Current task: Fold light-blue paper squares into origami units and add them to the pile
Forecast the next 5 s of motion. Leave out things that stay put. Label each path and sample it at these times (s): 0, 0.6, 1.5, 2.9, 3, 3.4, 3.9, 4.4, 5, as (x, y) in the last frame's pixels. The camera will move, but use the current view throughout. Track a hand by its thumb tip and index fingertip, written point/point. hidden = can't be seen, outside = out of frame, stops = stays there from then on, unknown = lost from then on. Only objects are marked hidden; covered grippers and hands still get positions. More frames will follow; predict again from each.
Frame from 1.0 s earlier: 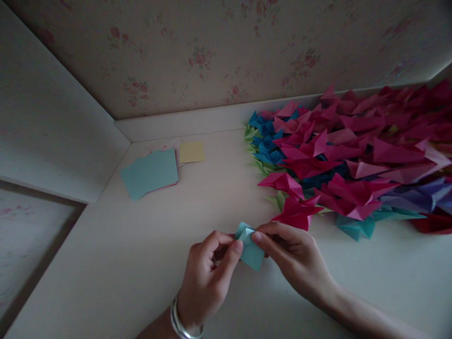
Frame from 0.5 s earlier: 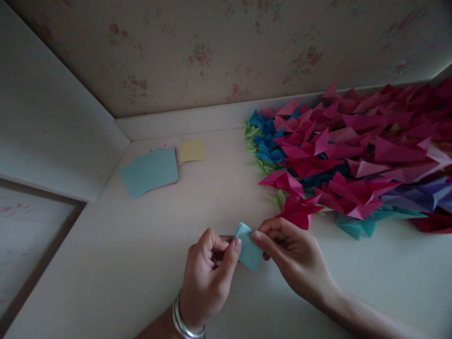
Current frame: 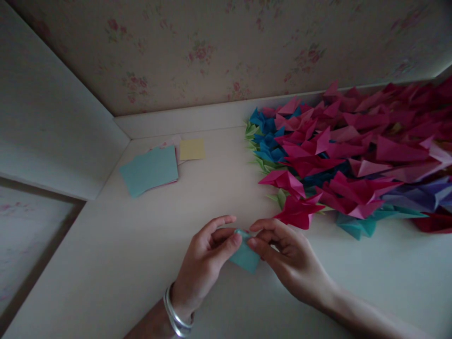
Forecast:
light-blue origami boat: (245, 251) (249, 247) (247, 236) (245, 241) (245, 241) (247, 250) (244, 254) (248, 245) (254, 243)
left hand: (241, 233)/(237, 221) (241, 237)/(242, 222) (241, 242)/(241, 250) (244, 247)/(248, 254) (246, 246)/(251, 256) (243, 246)/(249, 253) (244, 244)/(248, 257) (242, 244)/(246, 266) (243, 240)/(251, 235)
right hand: (250, 239)/(250, 236) (254, 233)/(254, 239) (252, 241)/(250, 263) (254, 243)/(250, 256) (252, 246)/(249, 259) (251, 250)/(251, 269) (245, 256)/(239, 270) (250, 239)/(247, 255) (246, 246)/(244, 258)

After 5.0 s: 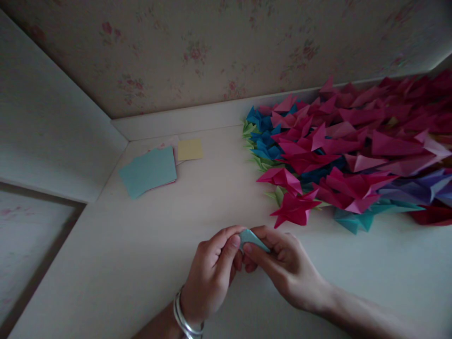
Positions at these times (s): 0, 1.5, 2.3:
light-blue origami boat: (251, 240) (243, 238) (247, 233)
left hand: (240, 237)/(249, 233) (233, 234)/(239, 238) (230, 231)/(236, 234)
right hand: (243, 243)/(242, 255) (252, 235)/(248, 238) (258, 225)/(252, 229)

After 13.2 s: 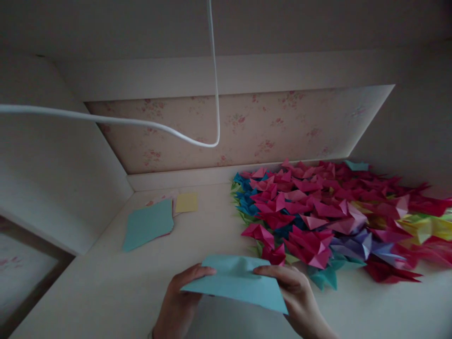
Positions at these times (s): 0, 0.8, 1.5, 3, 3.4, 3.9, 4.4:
light-blue paper square: (237, 281) (234, 276) (239, 290) (240, 288) (241, 288) (240, 285) (237, 281)
left hand: (213, 282)/(215, 275) (212, 274)/(202, 251) (234, 309)/(234, 269) (227, 302)/(225, 268) stops
right hand: (259, 278)/(252, 276) (255, 267)/(261, 282) (249, 267)/(252, 272) (254, 261)/(251, 254) (256, 260)/(250, 254) (256, 260)/(251, 274) (253, 259)/(252, 279)

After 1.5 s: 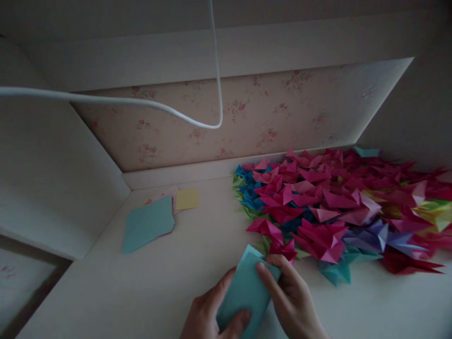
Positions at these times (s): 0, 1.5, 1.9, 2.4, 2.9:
left hand: (243, 312)/(241, 269) (234, 302)/(230, 266) stops
right hand: (258, 267)/(260, 271) (263, 261)/(258, 252) (265, 260)/(257, 252) (265, 259)/(260, 273) (262, 259)/(261, 279)

